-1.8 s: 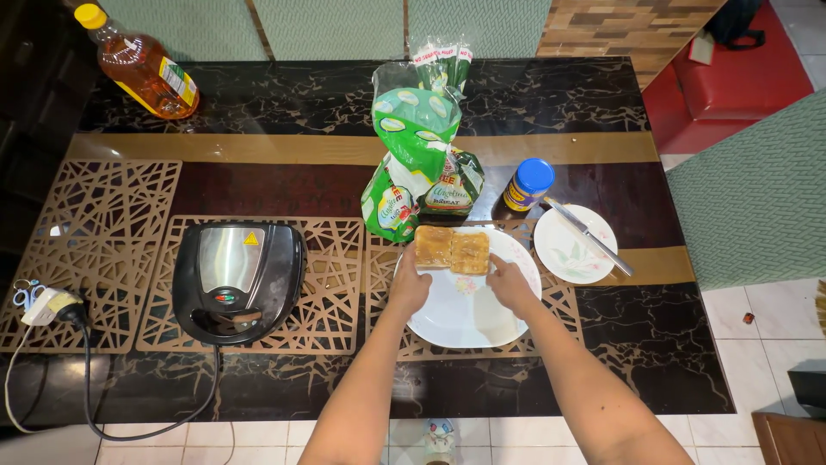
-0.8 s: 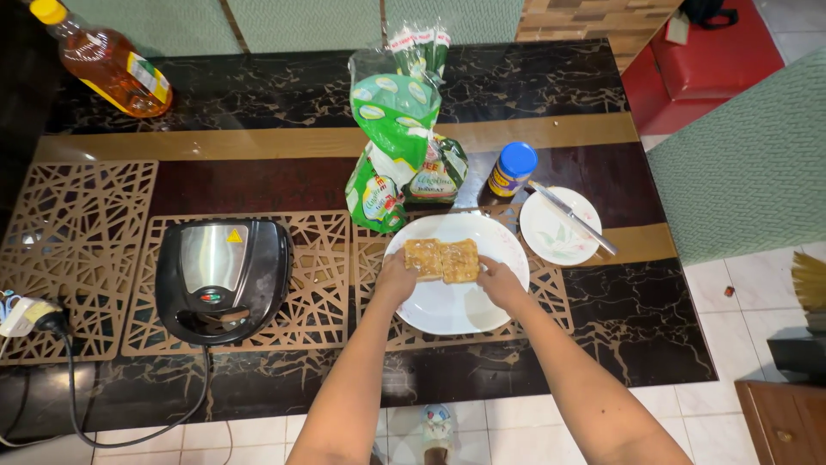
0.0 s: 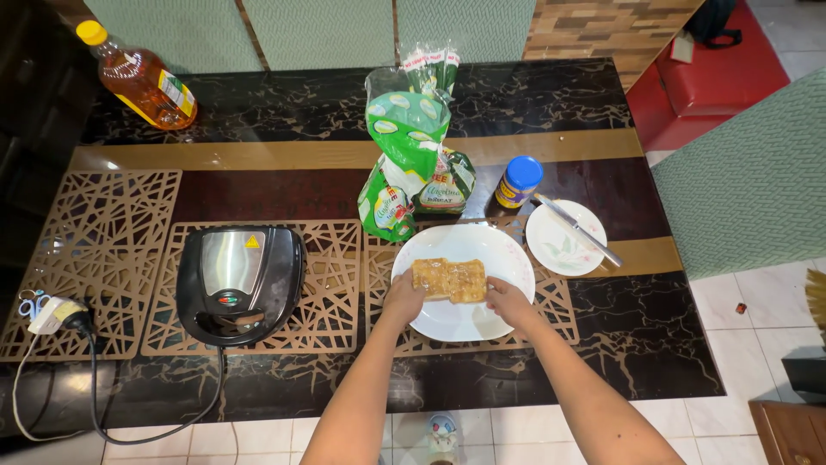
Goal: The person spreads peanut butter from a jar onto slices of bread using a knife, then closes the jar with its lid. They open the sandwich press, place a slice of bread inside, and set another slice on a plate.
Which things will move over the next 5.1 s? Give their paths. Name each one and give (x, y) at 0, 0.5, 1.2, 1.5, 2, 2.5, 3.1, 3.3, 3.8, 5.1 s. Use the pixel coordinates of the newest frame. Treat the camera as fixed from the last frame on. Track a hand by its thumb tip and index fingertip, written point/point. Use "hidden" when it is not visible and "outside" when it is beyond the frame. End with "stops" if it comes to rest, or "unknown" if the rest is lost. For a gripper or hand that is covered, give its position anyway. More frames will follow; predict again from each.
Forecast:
left hand: (420, 289)/(407, 269) (418, 311)/(407, 287) (455, 311)/(444, 321) (464, 318)/(455, 320) (450, 310)/(446, 322) (388, 314)/(388, 305) (306, 329)/(310, 314) (284, 333)/(286, 316) (243, 334)/(245, 316) (204, 337)/(204, 329)
right hand: (487, 295)/(481, 282) (501, 304)/(502, 289) (495, 314)/(498, 313) (494, 306)/(495, 322) (464, 314)/(472, 295) (413, 320)/(427, 293) (331, 332)/(356, 301) (318, 334)/(344, 303) (287, 338)/(310, 303) (261, 340)/(279, 345)

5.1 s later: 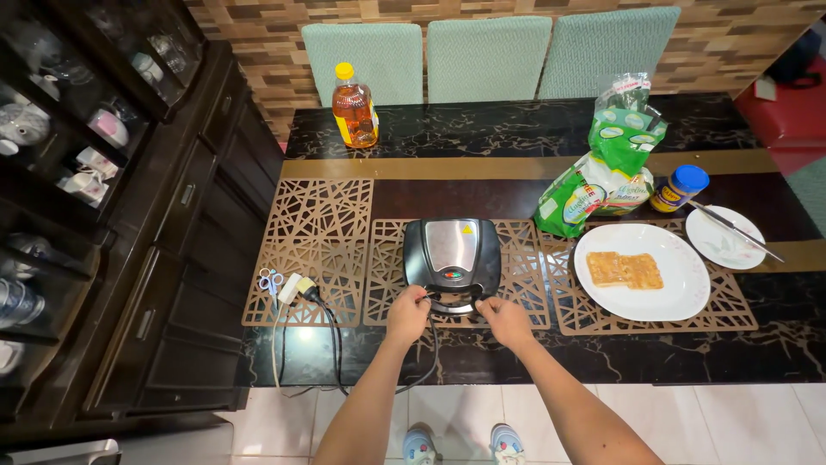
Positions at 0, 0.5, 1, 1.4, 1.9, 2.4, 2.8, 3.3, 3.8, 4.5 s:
black and silver sandwich press: (452, 262) (455, 262) (455, 263) (455, 263) (454, 263) (454, 259) (454, 252) (456, 250) (457, 242) (458, 238)
left hand: (427, 299)/(422, 294) (429, 302)/(426, 293) (430, 307)/(427, 295) (429, 308)/(426, 296) (426, 309)/(425, 293) (421, 280)/(421, 262) (424, 252)/(419, 224) (429, 226)/(420, 193) (429, 202)/(420, 171) (432, 197)/(418, 164)
right hand: (478, 302)/(483, 311) (468, 312)/(465, 324) (469, 312)/(461, 319) (463, 314)/(456, 322) (463, 311)/(458, 324) (469, 286)/(461, 294) (469, 244)/(460, 250) (470, 212)/(460, 216) (471, 201)/(459, 201) (485, 257)/(476, 256)

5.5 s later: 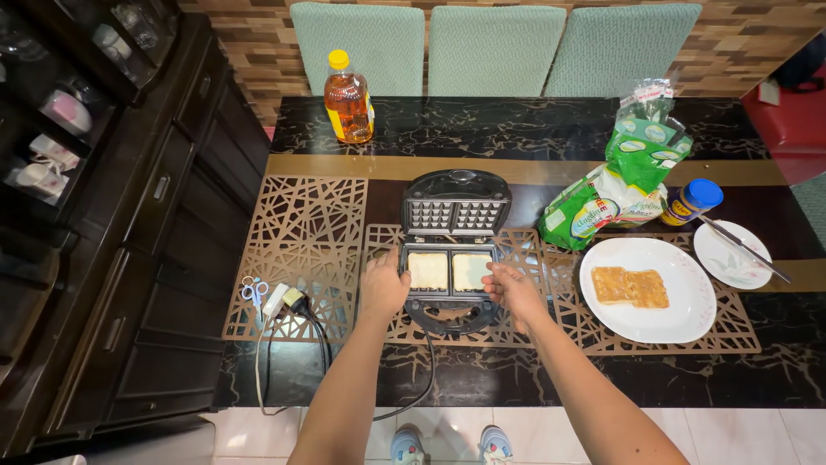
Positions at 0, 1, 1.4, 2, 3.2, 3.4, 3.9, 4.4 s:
plain white bread slice: (427, 270) (427, 270) (424, 266) (433, 262) (468, 271) (483, 271) (534, 271) (586, 271)
left hand: (406, 274)/(393, 247) (407, 279)/(400, 277) (409, 276)/(404, 278) (422, 267)/(415, 261) (443, 279)/(441, 263) (455, 282)/(452, 266) (507, 284)/(501, 265) (554, 282)/(549, 264)
right hand: (496, 268)/(487, 268) (497, 288)/(489, 288) (499, 290)/(491, 290) (474, 289)/(467, 290) (483, 278)/(476, 275) (495, 281)/(492, 274) (544, 281)/(539, 272) (590, 281)/(582, 272)

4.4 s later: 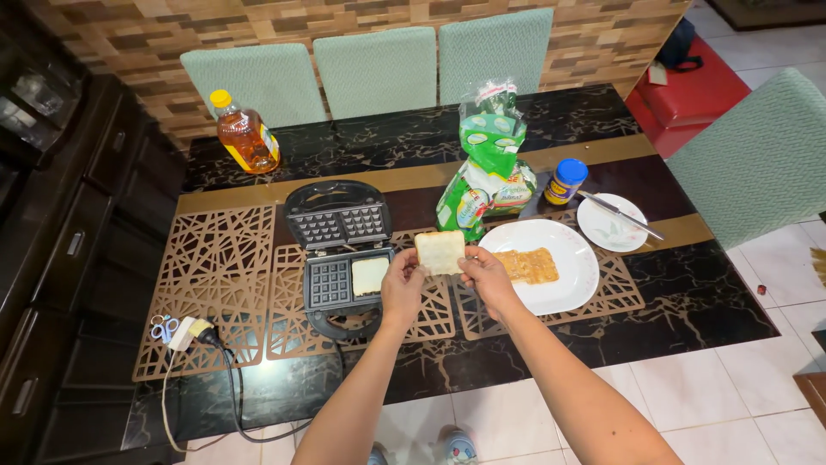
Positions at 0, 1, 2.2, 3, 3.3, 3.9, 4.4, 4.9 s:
plain white bread slice: (440, 252) (504, 247) (503, 249) (547, 243) (548, 253) (538, 274) (531, 290) (530, 298)
left hand: (424, 267)/(420, 251) (487, 265)/(483, 249) (490, 270)/(481, 253) (540, 263)/(529, 246) (540, 272)/(529, 256) (528, 291)/(517, 276) (522, 300)/(511, 287) (522, 305)/(509, 292)
right hand: (460, 261)/(456, 254) (523, 256)/(519, 249) (521, 259)/(516, 250) (566, 249)/(555, 240) (565, 259)/(554, 249) (552, 280)/(544, 269) (547, 295)/(535, 286) (544, 301)/(536, 296)

